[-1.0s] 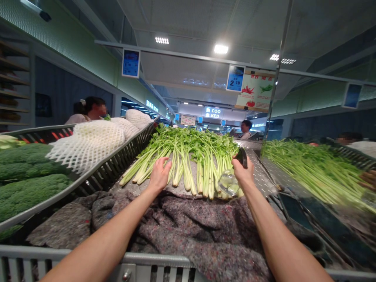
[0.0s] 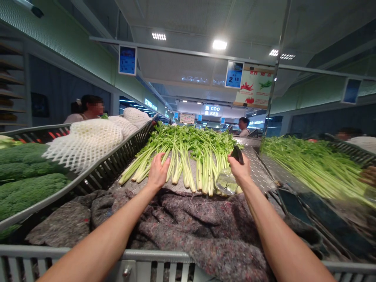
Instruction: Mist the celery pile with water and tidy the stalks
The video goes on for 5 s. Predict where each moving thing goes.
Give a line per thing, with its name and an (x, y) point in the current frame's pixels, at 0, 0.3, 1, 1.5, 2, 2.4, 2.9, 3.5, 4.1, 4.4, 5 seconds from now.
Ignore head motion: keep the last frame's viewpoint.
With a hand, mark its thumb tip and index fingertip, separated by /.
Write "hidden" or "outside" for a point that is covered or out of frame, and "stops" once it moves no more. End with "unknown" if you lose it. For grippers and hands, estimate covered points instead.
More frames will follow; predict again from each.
clear spray bottle with black trigger: (230, 174) (227, 174) (228, 173) (229, 169) (227, 173) (228, 172) (226, 173) (227, 172) (224, 174) (224, 174) (219, 177)
left hand: (168, 159)/(166, 153) (168, 159)/(166, 153) (192, 158)/(189, 149) (189, 156)/(186, 149) (191, 158)/(189, 152) stops
right hand: (229, 157)/(229, 155) (227, 158)/(226, 156) (228, 157)/(227, 155) (233, 155)/(236, 149) (228, 157)/(229, 153) (230, 155)/(231, 152) (228, 157)/(228, 153) (229, 157)/(229, 152) (224, 157)/(224, 153) (225, 158)/(225, 153) (219, 159)/(218, 156)

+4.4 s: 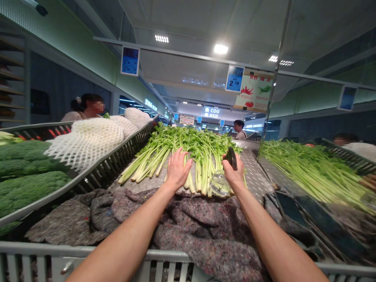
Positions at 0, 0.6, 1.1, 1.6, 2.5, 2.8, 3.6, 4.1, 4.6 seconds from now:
clear spray bottle with black trigger: (223, 175) (218, 178) (218, 178) (216, 178) (215, 179) (215, 180) (215, 179) (212, 181) (211, 169)
left hand: (190, 160)/(188, 154) (190, 160)/(187, 153) (188, 158)/(186, 152) (185, 156)/(182, 151) (185, 157)/(182, 152) (186, 158)/(184, 154) (187, 159)/(184, 154) (185, 158)/(182, 152) (176, 151)/(173, 145)
right hand: (224, 160)/(224, 155) (218, 161)/(217, 158) (218, 162)/(217, 158) (216, 163)/(215, 159) (213, 164)/(212, 159) (214, 163)/(213, 159) (214, 162)/(212, 159) (210, 164)/(208, 162) (210, 150)/(208, 149)

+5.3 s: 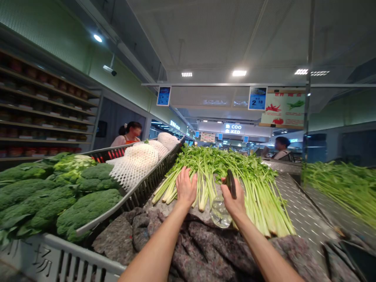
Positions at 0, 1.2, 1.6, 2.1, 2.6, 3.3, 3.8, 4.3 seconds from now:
clear spray bottle with black trigger: (224, 203) (215, 203) (218, 203) (218, 207) (227, 202) (226, 200) (232, 199) (231, 200)
left hand: (194, 173)/(190, 168) (183, 170)/(181, 165) (189, 173)/(187, 167) (193, 175)/(191, 169) (199, 178)/(197, 173) (196, 177)/(193, 170) stops
right hand: (223, 183)/(223, 179) (214, 185)/(214, 180) (217, 184)/(217, 179) (217, 185)/(215, 183) (227, 182)/(226, 179) (227, 181)/(227, 178) (232, 178)/(232, 176) (231, 179)/(230, 180)

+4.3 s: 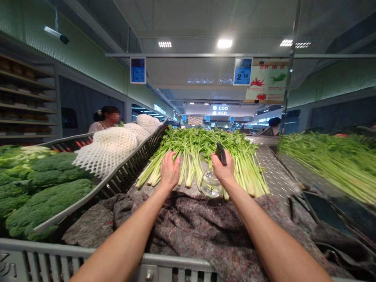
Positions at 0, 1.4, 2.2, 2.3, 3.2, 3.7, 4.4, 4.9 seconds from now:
clear spray bottle with black trigger: (214, 174) (214, 174) (216, 173) (216, 174) (217, 174) (226, 172) (230, 176) (237, 178)
right hand: (214, 155)/(214, 156) (215, 155)/(215, 154) (216, 154)/(216, 153) (216, 154)/(217, 154) (219, 154)/(219, 154) (227, 150)/(229, 152) (231, 156)/(231, 157) (239, 158)/(239, 157)

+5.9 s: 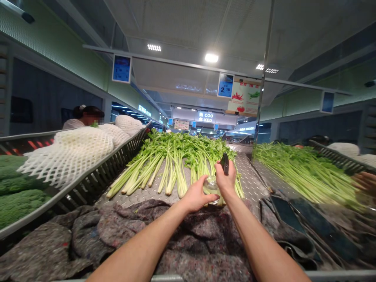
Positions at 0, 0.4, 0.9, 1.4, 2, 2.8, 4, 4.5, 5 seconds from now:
left hand: (218, 197)/(208, 175) (219, 197)/(209, 174) (218, 200)/(209, 174) (217, 199)/(206, 175) (218, 201)/(209, 175) (202, 171)/(197, 166) (196, 169)/(194, 166) stops
right hand: (217, 164)/(219, 162) (221, 163)/(223, 162) (220, 163)/(222, 163) (214, 163)/(217, 163) (215, 163)/(216, 162) (214, 164)/(215, 163) (210, 165)/(211, 165) stops

